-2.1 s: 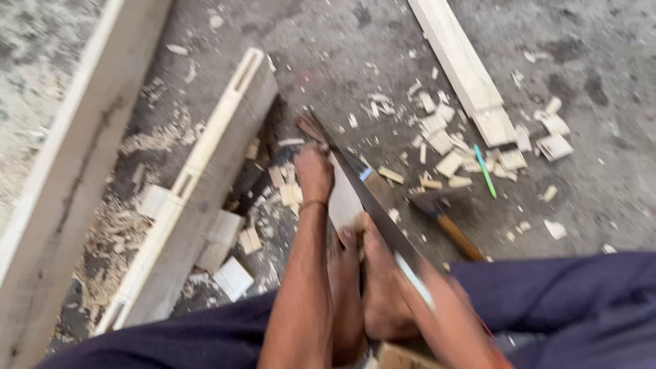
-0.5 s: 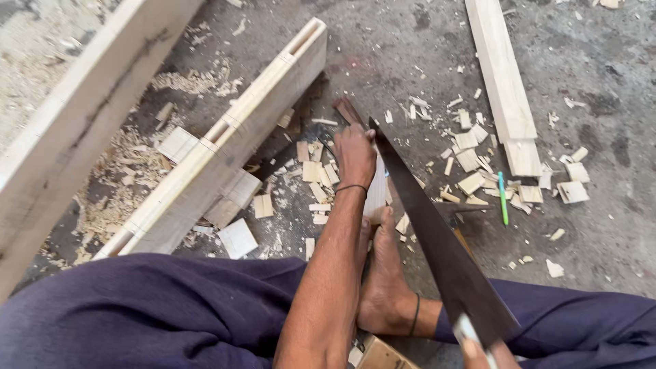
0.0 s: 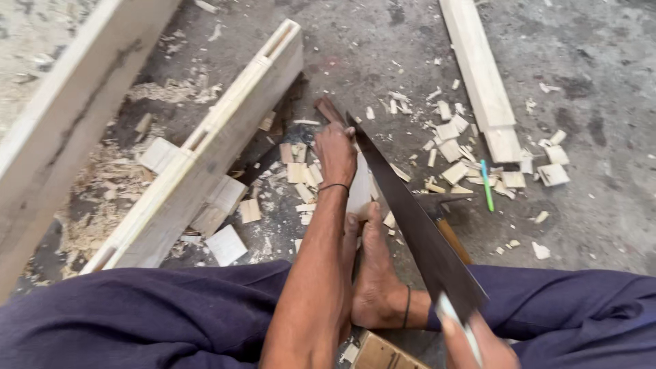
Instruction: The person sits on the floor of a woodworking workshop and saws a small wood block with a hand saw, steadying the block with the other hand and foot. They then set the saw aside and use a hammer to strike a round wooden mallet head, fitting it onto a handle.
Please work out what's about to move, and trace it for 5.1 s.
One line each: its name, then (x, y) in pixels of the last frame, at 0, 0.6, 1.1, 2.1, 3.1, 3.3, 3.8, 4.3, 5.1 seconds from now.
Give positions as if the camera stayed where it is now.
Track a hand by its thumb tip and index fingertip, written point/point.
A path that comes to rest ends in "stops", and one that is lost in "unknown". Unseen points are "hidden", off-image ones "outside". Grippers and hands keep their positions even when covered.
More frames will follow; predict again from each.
hand saw with white handle: (420, 234) (421, 243) (413, 233) (379, 159) (409, 183) (383, 143) (372, 143) (372, 146) (404, 195)
small pale wood block: (362, 180) (350, 175) (350, 174) (340, 162) (359, 168) (354, 170) (346, 167) (342, 168) (361, 167)
left hand: (350, 128)/(344, 133) (338, 122)/(333, 128) (340, 123)/(333, 128) (333, 109)/(328, 120) (358, 117)/(350, 122) (344, 115)/(336, 122) (337, 113)/(331, 121) (333, 113)/(328, 122) (357, 119)/(354, 122)
right hand: (456, 303)/(448, 290) (448, 313)/(443, 310) (432, 303)/(437, 279) (397, 214)/(391, 193) (440, 260)/(435, 233) (405, 210)/(395, 199) (397, 219)/(392, 206) (392, 212)/(387, 198) (431, 268)/(427, 244)

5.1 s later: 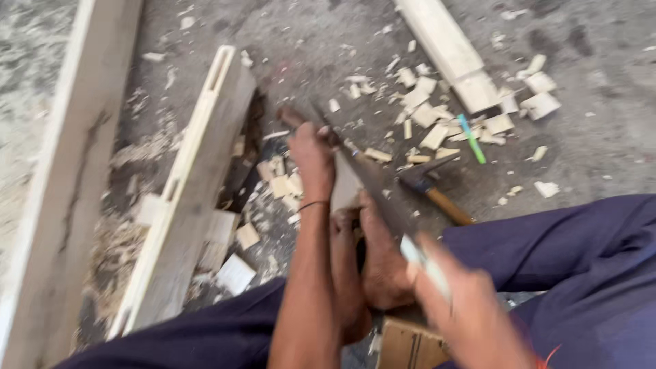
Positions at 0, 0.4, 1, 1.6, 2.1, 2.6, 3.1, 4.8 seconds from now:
hand saw with white handle: (381, 203) (358, 186) (375, 225) (355, 172) (346, 167) (338, 175) (339, 190) (361, 216)
small pale wood block: (344, 177) (335, 183) (334, 177) (330, 180) (338, 181) (337, 183) (331, 187) (309, 185)
left hand: (327, 135)/(325, 138) (314, 131)/(317, 142) (311, 127)/(307, 138) (307, 125)/(303, 140) (311, 133)/(309, 140) (312, 139)/(308, 143) (309, 141)/(302, 147) (272, 154)/(279, 153)
right hand: (421, 269)/(416, 242) (387, 246)/(381, 222) (401, 290)/(399, 241) (384, 239)/(377, 197) (374, 223)/(374, 191) (385, 243)/(375, 212) (383, 264)/(376, 231) (399, 307)/(403, 277)

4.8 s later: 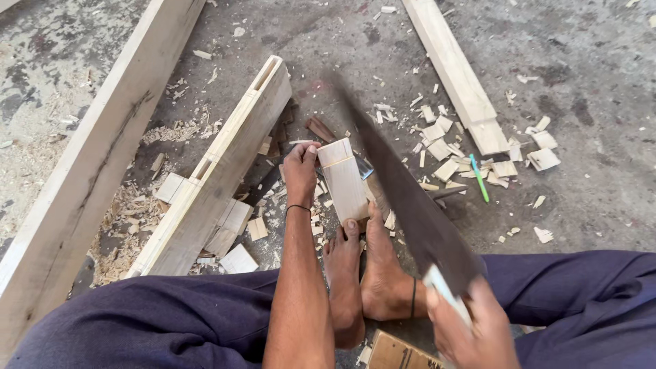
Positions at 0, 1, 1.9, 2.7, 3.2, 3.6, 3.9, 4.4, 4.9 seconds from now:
hand saw with white handle: (410, 205) (366, 229) (370, 226) (364, 208) (384, 234) (365, 218) (349, 193) (345, 184) (344, 193)
left hand: (315, 145)/(320, 146) (316, 144)/(315, 153) (306, 149)/(306, 156) (313, 147)/(311, 157) (312, 149)/(310, 159) stops
right hand: (439, 298)/(445, 270) (388, 281)/(386, 246) (393, 291)/(394, 266) (388, 269)/(383, 262) (411, 295)/(411, 273) (396, 282)/(398, 258) (382, 266)/(387, 231) (377, 253)/(380, 226) (376, 266)/(381, 232)

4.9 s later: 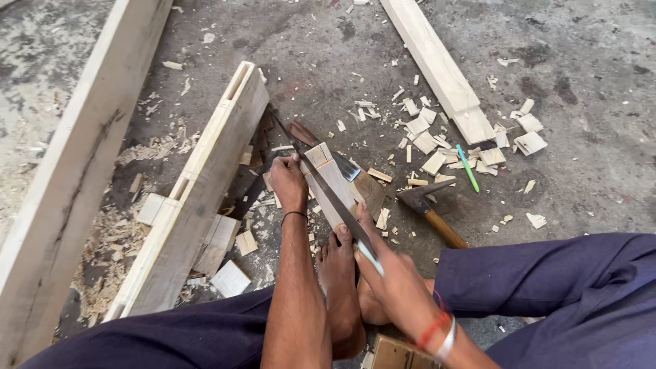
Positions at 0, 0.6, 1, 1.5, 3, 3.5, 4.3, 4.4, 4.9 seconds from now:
hand saw with white handle: (333, 200) (393, 192) (414, 203) (405, 208) (384, 211) (381, 215) (365, 186) (369, 187) (372, 181)
left hand: (293, 154)/(293, 165) (292, 152)/(298, 167) (315, 161)/(312, 151) (338, 160)/(336, 137) (319, 147)/(312, 159) (318, 145)/(312, 157) (319, 144)/(314, 156) (324, 145)/(319, 156) (318, 145)/(313, 154)
right hand: (373, 274)/(376, 236) (415, 283)/(415, 269) (428, 281)/(424, 283) (420, 279)/(421, 290) (414, 282)/(409, 278) (420, 287)/(410, 282) (399, 251)/(387, 245) (402, 248)/(389, 251) (396, 242)/(388, 251)

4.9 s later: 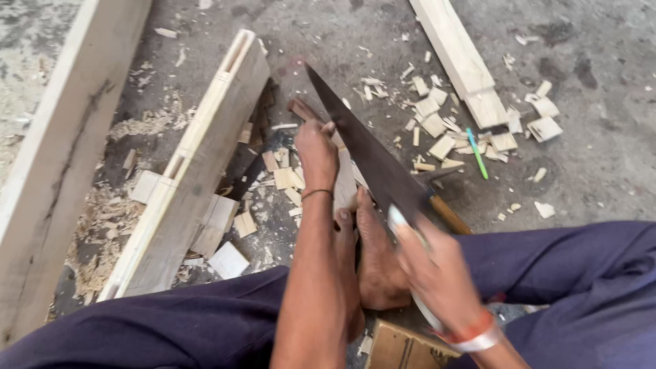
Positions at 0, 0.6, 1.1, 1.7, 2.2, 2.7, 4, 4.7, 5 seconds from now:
hand saw with white handle: (377, 166) (400, 176) (380, 191) (378, 168) (364, 154) (377, 185) (347, 163) (377, 191) (375, 188)
small pale wood block: (344, 176) (333, 175) (331, 176) (342, 178) (341, 176) (334, 176) (327, 179) (339, 178) (332, 178)
right hand: (400, 233)/(391, 241) (435, 259)/(422, 251) (414, 265)/(404, 252) (399, 229)/(388, 232) (387, 212)/(378, 213) (407, 249)/(405, 260) (388, 239)/(385, 233) (403, 254)/(400, 237) (410, 263)/(407, 235)

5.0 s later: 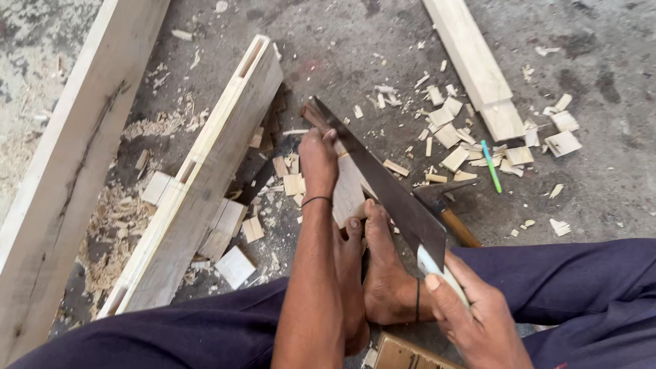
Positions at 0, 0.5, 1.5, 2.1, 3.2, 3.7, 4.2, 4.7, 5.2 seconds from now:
hand saw with white handle: (395, 200) (400, 198) (408, 210) (417, 225) (381, 198) (377, 185) (377, 188) (389, 197) (392, 210)
right hand: (430, 281)/(426, 249) (428, 268)/(427, 241) (430, 285)/(429, 265) (440, 292)/(438, 272) (417, 270)/(413, 256) (414, 257)/(410, 245) (413, 259)/(411, 253) (423, 274)/(421, 263) (433, 290)/(433, 273)

